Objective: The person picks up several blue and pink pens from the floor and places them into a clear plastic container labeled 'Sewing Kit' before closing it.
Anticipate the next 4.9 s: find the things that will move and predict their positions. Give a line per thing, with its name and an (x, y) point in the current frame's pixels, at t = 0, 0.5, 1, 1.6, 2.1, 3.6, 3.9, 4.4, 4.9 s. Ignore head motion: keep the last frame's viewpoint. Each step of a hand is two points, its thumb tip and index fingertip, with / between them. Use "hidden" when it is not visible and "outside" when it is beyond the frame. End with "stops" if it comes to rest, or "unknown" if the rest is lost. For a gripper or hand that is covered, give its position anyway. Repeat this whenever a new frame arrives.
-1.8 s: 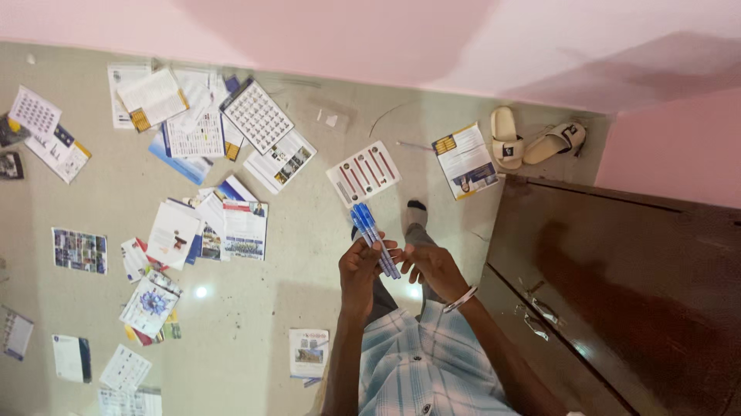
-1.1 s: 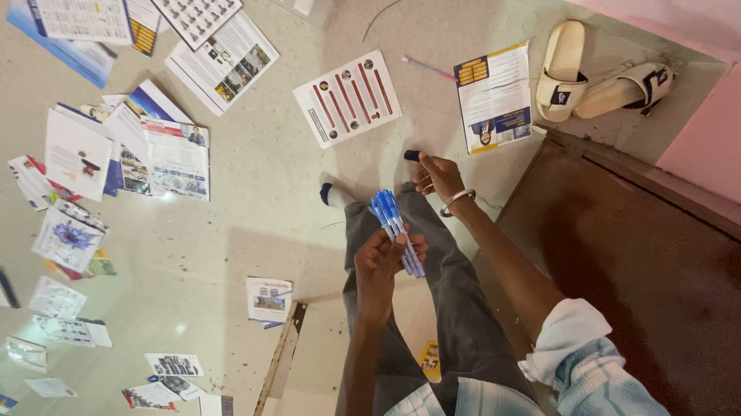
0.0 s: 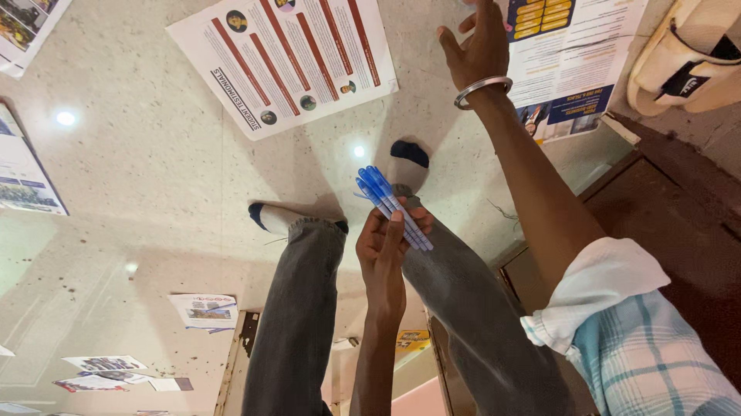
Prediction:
bunch of blue pens: (394, 208) (393, 212) (334, 321) outside hidden hidden hidden hidden hidden
pink pen with white cap: (457, 68) (433, 78) (359, 227) hidden hidden hidden hidden hidden hidden
left hand: (396, 214)/(406, 203) (403, 221)/(406, 206) (344, 341)/(354, 308) unknown
right hand: (440, 33)/(466, 7) (432, 75)/(441, 77) (371, 191)/(379, 189) unknown

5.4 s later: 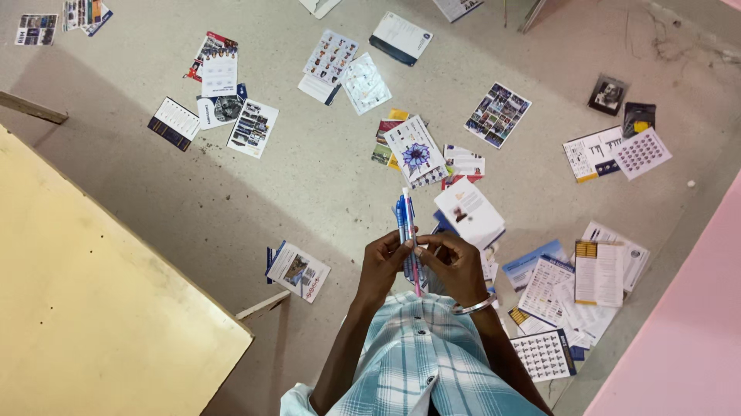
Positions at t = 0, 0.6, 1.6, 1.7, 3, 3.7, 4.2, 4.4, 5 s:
bunch of blue pens: (406, 237) (468, 150) outside outside outside outside outside outside (488, 34)
pink pen with white cap: (412, 240) (478, 154) outside outside outside outside outside outside (492, 32)
left hand: (411, 239)/(417, 229) (474, 152)/(479, 149) outside outside outside outside outside outside (491, 29)/(495, 32)
right hand: (418, 250)/(418, 238) (487, 160)/(483, 148) (503, 9)/outside outside outside outside outside (501, 10)/(501, 16) (503, 45)/(504, 38)

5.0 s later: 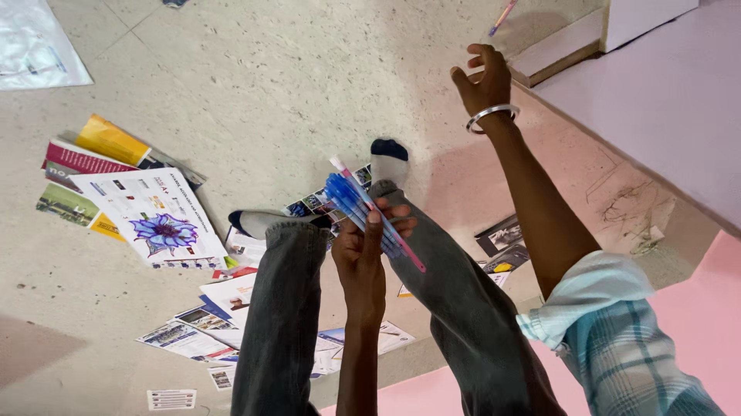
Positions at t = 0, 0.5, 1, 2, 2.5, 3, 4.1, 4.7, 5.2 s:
bunch of blue pens: (364, 215) (364, 167) (339, 191) (30, 395) (82, 378) (139, 301) (153, 332) (161, 340) (164, 344)
pink pen with white cap: (377, 214) (378, 165) (351, 186) (23, 387) (82, 374) (135, 296) (150, 326) (157, 334) (159, 338)
yellow and pink pen: (505, 14) (461, 33) (417, 52) outside outside (116, 301) (133, 331) (145, 338) (150, 340)
sheet with portrait photo grid: hidden hidden hidden hidden hidden hidden (179, 250) (186, 246) (176, 277)
yellow and maroon brochure: (93, 168) (93, 168) (93, 168) (93, 168) (93, 168) (121, 166) (80, 263) stops
left hand: (376, 216)/(389, 205) (375, 166)/(389, 160) (345, 191)/(361, 179) outside/(54, 368) (61, 384)/(86, 348) (126, 308)/(145, 285) (135, 328)/(156, 310) (143, 338)/(162, 319) (146, 344)/(163, 324)
right hand: (453, 73)/(470, 52) (499, 25)/(517, 18) (421, 79)/(421, 79) (155, 399)/(153, 384) (131, 259)/(146, 248) (180, 176)/(150, 150) (207, 240)/(176, 221) (190, 224)/(188, 215) (215, 225)/(185, 240)

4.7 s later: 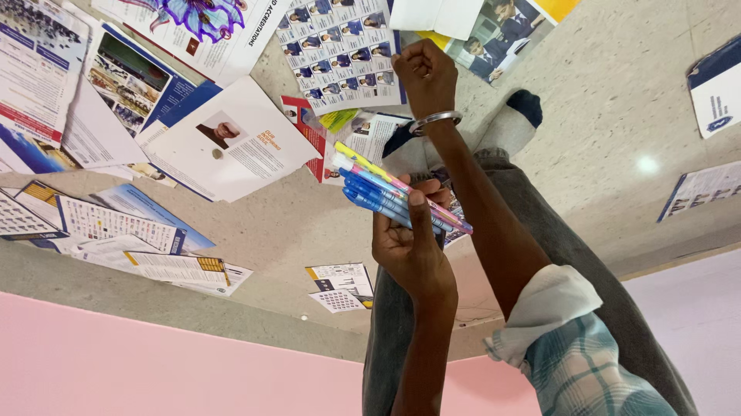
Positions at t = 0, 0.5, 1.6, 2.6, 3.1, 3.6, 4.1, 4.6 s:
bunch of blue pens: (391, 202) (389, 209) outside hidden hidden hidden hidden hidden
pink pen with white cap: (401, 193) (394, 198) outside hidden hidden hidden hidden hidden
yellow and pink pen: (403, 187) (398, 193) outside hidden hidden hidden hidden hidden
clear plastic sewing kit box: hidden (372, 83) outside hidden hidden hidden hidden hidden
sheet with portrait photo grid: (342, 52) (302, 59) stops
left hand: (419, 193)/(410, 178) (409, 202)/(403, 183) outside unknown
right hand: (393, 60)/(404, 52) (400, 96)/(367, 58) outside unknown

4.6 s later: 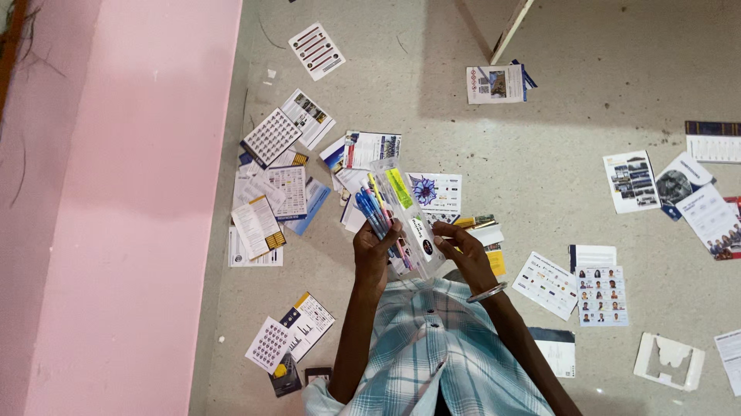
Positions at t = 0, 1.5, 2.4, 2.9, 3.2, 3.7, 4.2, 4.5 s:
bunch of blue pens: (376, 220) (504, 39) outside outside outside (488, 58) (474, 84) (470, 96)
pink pen with white cap: (386, 222) (510, 38) outside outside outside (492, 57) (475, 82) (470, 95)
yellow and pink pen: (386, 213) (514, 34) outside outside outside (491, 56) (476, 81) (471, 94)
clear plastic sewing kit box: (408, 220) (540, 43) outside outside outside (498, 48) (481, 72) (476, 86)
left hand: (398, 224)/(393, 218) (526, 41)/(517, 43) outside outside outside (500, 51)/(492, 57) (482, 78)/(478, 82) (478, 89)/(475, 94)
right hand: (438, 241)/(435, 228) (562, 78)/(559, 66) outside outside outside (499, 82)/(500, 83) (491, 91)/(493, 86) (491, 93)/(497, 82)

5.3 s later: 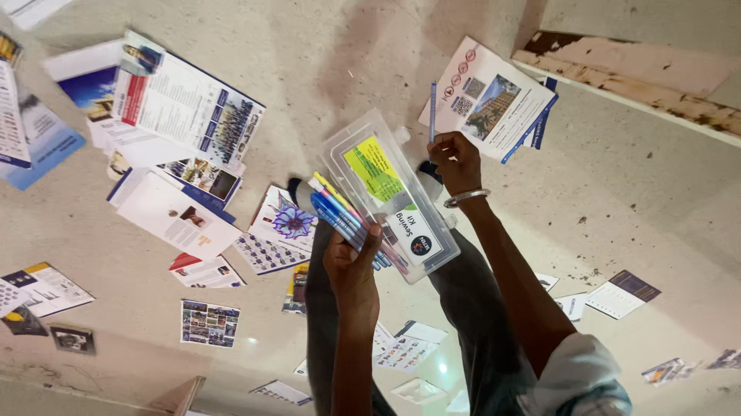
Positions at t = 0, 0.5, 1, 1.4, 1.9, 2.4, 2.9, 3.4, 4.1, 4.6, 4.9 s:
bunch of blue pens: (350, 230) outside outside hidden hidden hidden hidden hidden outside outside outside
pink pen with white cap: (358, 226) (247, 415) outside hidden hidden hidden hidden hidden outside outside outside
yellow and pink pen: (360, 220) (252, 404) outside hidden hidden hidden hidden hidden outside outside outside
clear plastic sewing kit box: (389, 196) (306, 373) outside hidden hidden hidden hidden hidden outside outside outside
light blue pen: (433, 119) (443, 372) hidden hidden hidden hidden hidden hidden outside outside outside
left hand: (377, 230)/(367, 217) outside/(261, 382) outside unknown
right hand: (433, 147)/(436, 145) (441, 371)/(428, 340) unknown

